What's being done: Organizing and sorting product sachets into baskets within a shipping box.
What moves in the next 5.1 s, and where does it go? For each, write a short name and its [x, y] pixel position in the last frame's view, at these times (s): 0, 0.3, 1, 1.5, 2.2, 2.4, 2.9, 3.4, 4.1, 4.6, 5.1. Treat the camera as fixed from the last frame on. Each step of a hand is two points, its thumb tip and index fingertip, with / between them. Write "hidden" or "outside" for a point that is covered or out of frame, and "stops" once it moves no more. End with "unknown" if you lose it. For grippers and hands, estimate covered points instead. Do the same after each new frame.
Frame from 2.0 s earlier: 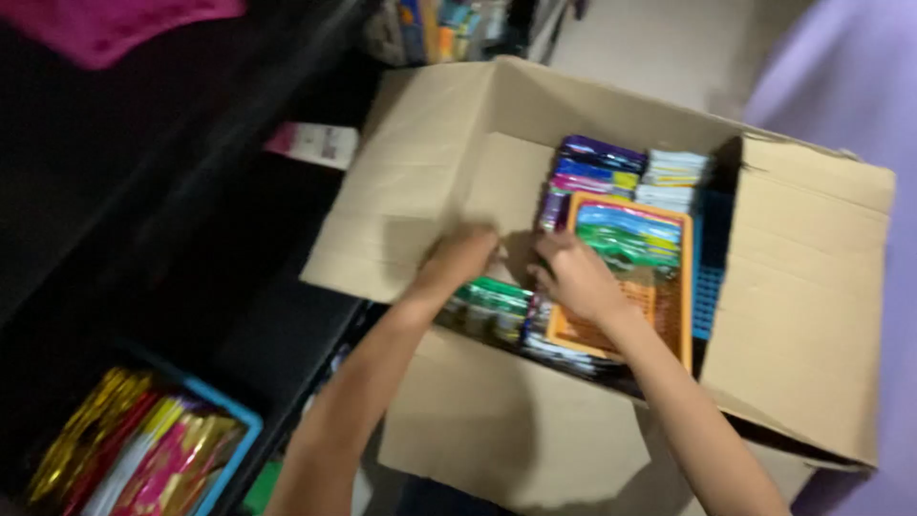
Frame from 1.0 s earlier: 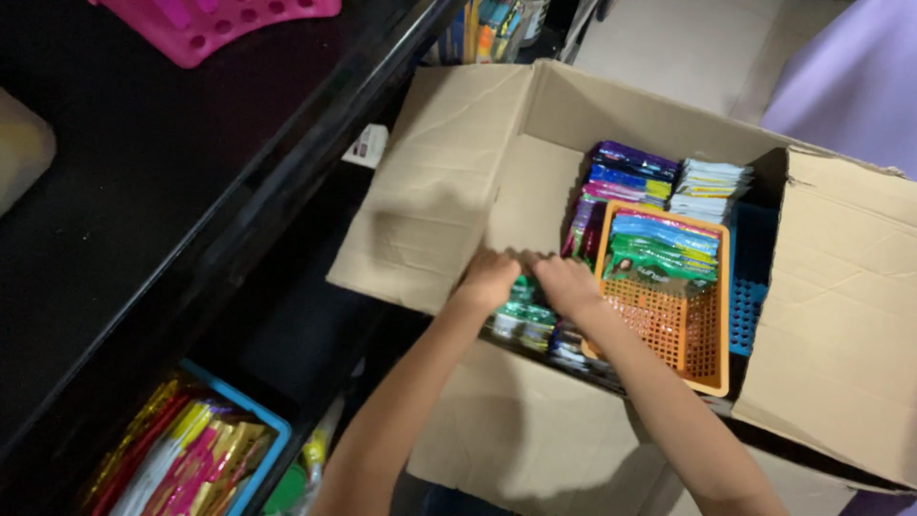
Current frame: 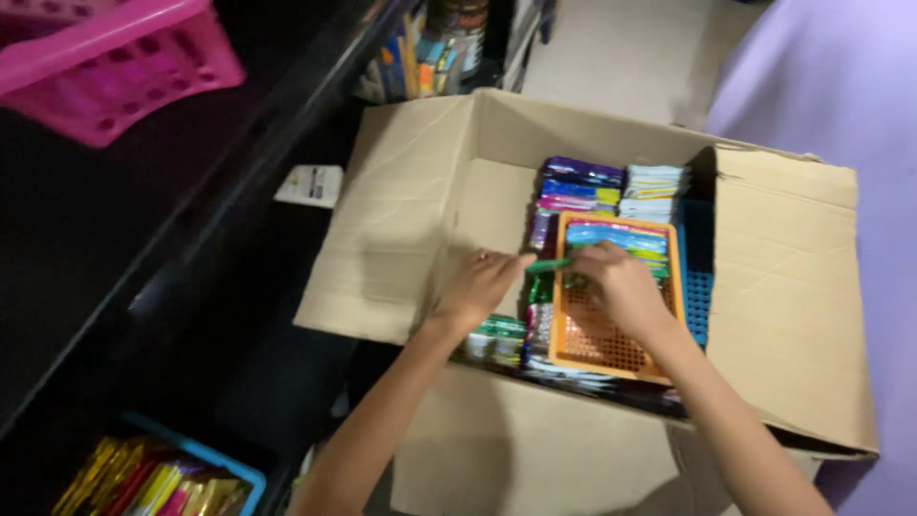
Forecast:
green Sunsilk sachet bunch: [546, 267] [615, 280] [621, 271] [620, 272] [612, 273] stops
green Sunsilk sachet bunch: [496, 328] [496, 328] [496, 328] [496, 328] [496, 328] [496, 328] [496, 328] [496, 328] [492, 302] [490, 311] [491, 292]
left hand: [510, 274]/[527, 259] [575, 277]/[583, 269] [584, 272]/[590, 267] [585, 267]/[589, 263] [596, 297]/[590, 296] [592, 294]/[584, 290] [592, 301]/[590, 288] [483, 267]/[486, 230] [472, 282]/[474, 282] [480, 301]/[475, 284] [478, 305]/[480, 265]
right hand: [597, 285]/[569, 271] [651, 295]/[660, 278] [660, 282]/[664, 272] [662, 274]/[660, 256] [620, 298]/[622, 282] [617, 300]/[619, 273] [608, 305]/[618, 297] [541, 295]/[537, 276] [521, 284]/[523, 288] [514, 311]/[520, 301] [512, 287]/[500, 293]

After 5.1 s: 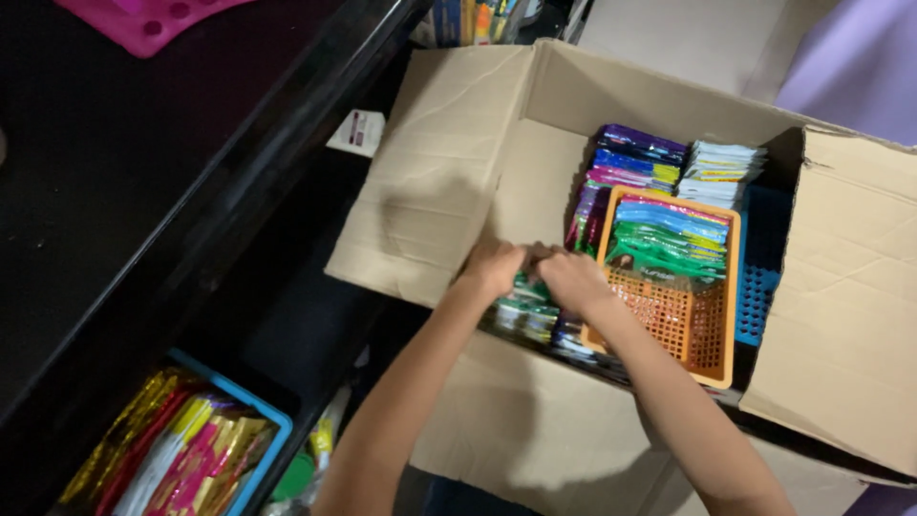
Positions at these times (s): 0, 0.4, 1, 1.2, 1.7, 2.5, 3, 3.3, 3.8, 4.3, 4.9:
green Sunsilk sachet bunch: [527, 281] [529, 277] [529, 272] [544, 243] [616, 282] [675, 298] [676, 281] stops
left hand: [510, 291]/[516, 249] [504, 277]/[508, 265] [515, 249]/[514, 248] [527, 234]/[534, 220] [581, 266]/[603, 241] [655, 297]/[665, 288] [639, 280]/[653, 274] [631, 277]/[647, 270] [648, 285]/[646, 277] [646, 297]/[657, 292] [631, 306]/[647, 293]
right hand: [551, 278]/[536, 283] [533, 298]/[557, 284] [530, 266]/[541, 244] [539, 245]/[558, 211] [606, 311]/[626, 272] [709, 319]/[699, 302] [702, 302]/[708, 298] [690, 296]/[702, 295] [686, 292]/[705, 265] [699, 294]/[697, 262] [679, 308]/[686, 300]

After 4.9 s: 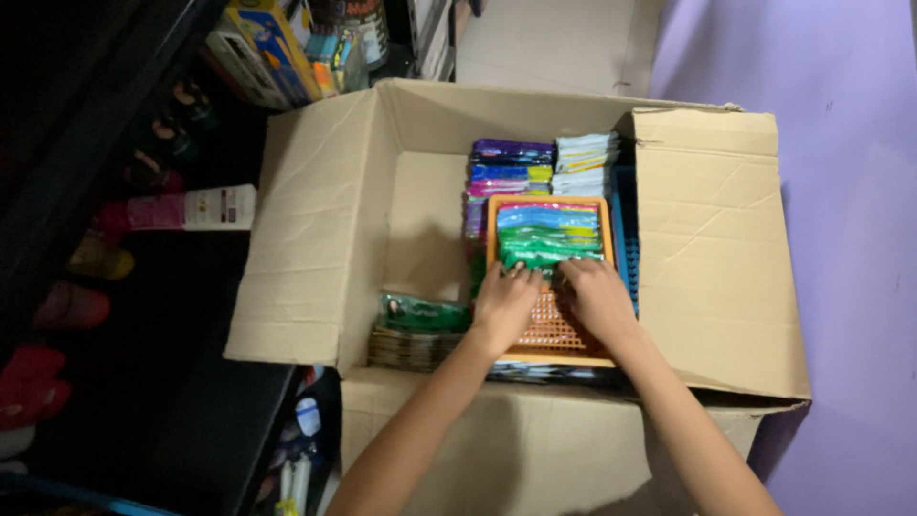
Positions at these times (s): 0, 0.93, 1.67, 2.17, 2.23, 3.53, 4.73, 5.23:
green Sunsilk sachet bunch: [550, 268] [533, 286] stops
green Sunsilk sachet bunch: [424, 312] [424, 312] [439, 312] [440, 317] [438, 315] [441, 316] [434, 316] [458, 271]
left hand: [526, 299]/[535, 283] [386, 256]/[398, 239] [428, 308]/[426, 297] [435, 319]/[424, 302] [434, 320]/[425, 302] [433, 321]/[431, 296] [423, 326]/[426, 298] [440, 274]/[439, 265]
right hand: [561, 289]/[564, 280] [460, 308]/[462, 301] [449, 326]/[462, 306] [460, 304]/[462, 303] [463, 305]/[464, 303] [463, 335]/[465, 309] [463, 307]/[464, 308] [492, 269]/[485, 258]

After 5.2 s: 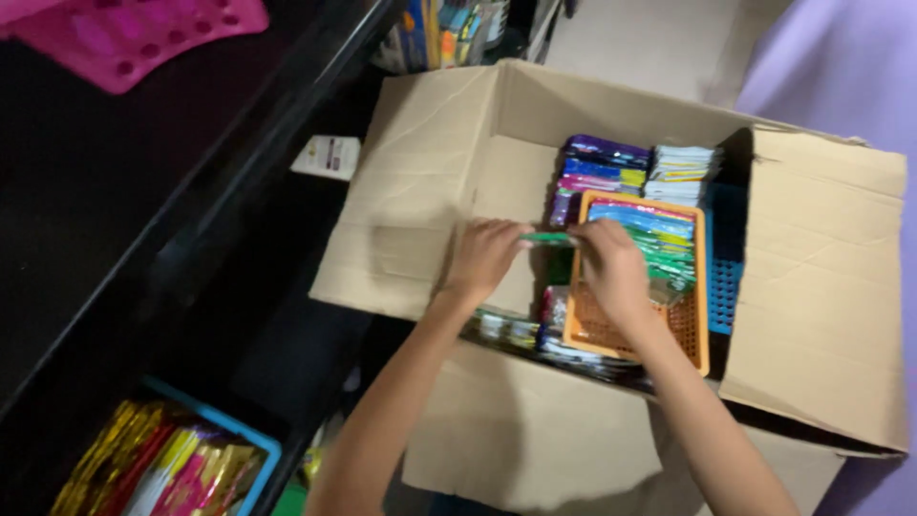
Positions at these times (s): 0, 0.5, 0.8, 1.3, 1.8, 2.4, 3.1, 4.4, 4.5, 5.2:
green Sunsilk sachet bunch: [550, 239] [662, 286] [651, 280] [644, 280] [636, 282] [630, 281] [640, 292] hidden hidden hidden
green Sunsilk sachet bunch: hidden hidden hidden hidden hidden hidden [496, 324] [584, 267] [606, 273] [644, 298]
left hand: [525, 242]/[524, 234] [626, 267]/[634, 261] [611, 267]/[613, 264] [611, 270]/[613, 266] [594, 281]/[611, 226] [588, 260]/[600, 224] [500, 311]/[503, 276] [561, 265]/[556, 253] [573, 279]/[578, 271] [605, 289]/[620, 276]
right hand: [580, 244]/[576, 233] [711, 312]/[708, 286] [695, 297]/[697, 293] [683, 294]/[692, 289] [679, 280]/[677, 240] [665, 282]/[673, 242] [551, 301]/[548, 263] [605, 265]/[614, 259] [627, 278]/[632, 268] [690, 311]/[690, 303]

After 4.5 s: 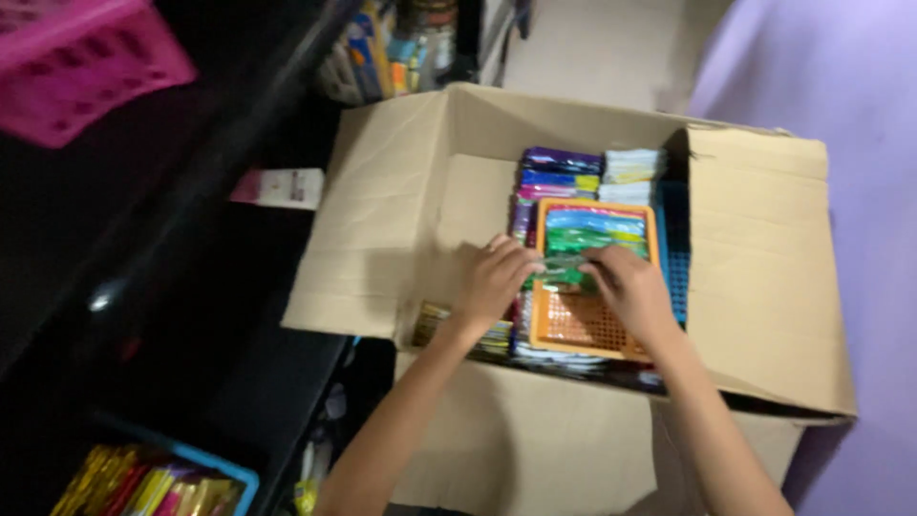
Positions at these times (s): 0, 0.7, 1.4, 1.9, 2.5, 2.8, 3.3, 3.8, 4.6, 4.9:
green Sunsilk sachet bunch: [565, 267] [607, 288] [593, 292] stops
left hand: [534, 274]/[537, 266] [569, 282]/[582, 269] [561, 287]/[556, 278] [573, 311]/[567, 315] [571, 307]/[565, 306] [509, 274]/[511, 261] [465, 291]/[471, 283] [459, 291]/[462, 294] [473, 307]/[465, 300] [473, 310]/[464, 302]
right hand: [584, 269]/[588, 259] [649, 296]/[648, 289] [635, 299]/[632, 292] [616, 317]/[614, 297] [601, 320]/[600, 310] [582, 308]/[579, 295] [500, 304]/[499, 296] [500, 299]/[508, 306] [498, 309]/[505, 311] [503, 313]/[509, 313]

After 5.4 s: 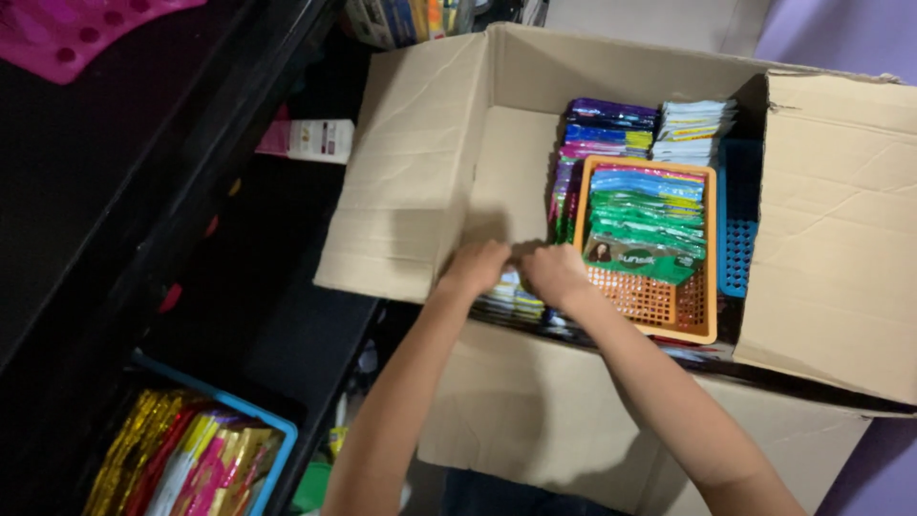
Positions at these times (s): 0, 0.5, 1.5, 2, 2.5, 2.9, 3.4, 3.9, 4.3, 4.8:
white and yellow sachet bunch: [510, 280] [508, 282] [731, 281] [731, 278] [723, 276] [717, 266] [706, 264] [704, 261] [691, 261] [665, 260]
left hand: [510, 265]/[501, 260] [507, 278]/[498, 267] [646, 260]/[648, 259] [633, 265]/[641, 262] [638, 268]/[644, 260] [621, 257]/[641, 252] [630, 255]/[623, 252] [628, 265]/[636, 230] [626, 260]/[629, 226] [555, 217]/[548, 198]
right hand: [534, 274]/[538, 278] [533, 275]/[536, 278] [718, 284]/[727, 269] [714, 278]/[713, 270] [707, 283]/[712, 278] [722, 284]/[713, 275] [713, 276]/[719, 259] [703, 280]/[710, 256] [693, 267]/[702, 253] [608, 265]/[618, 259]

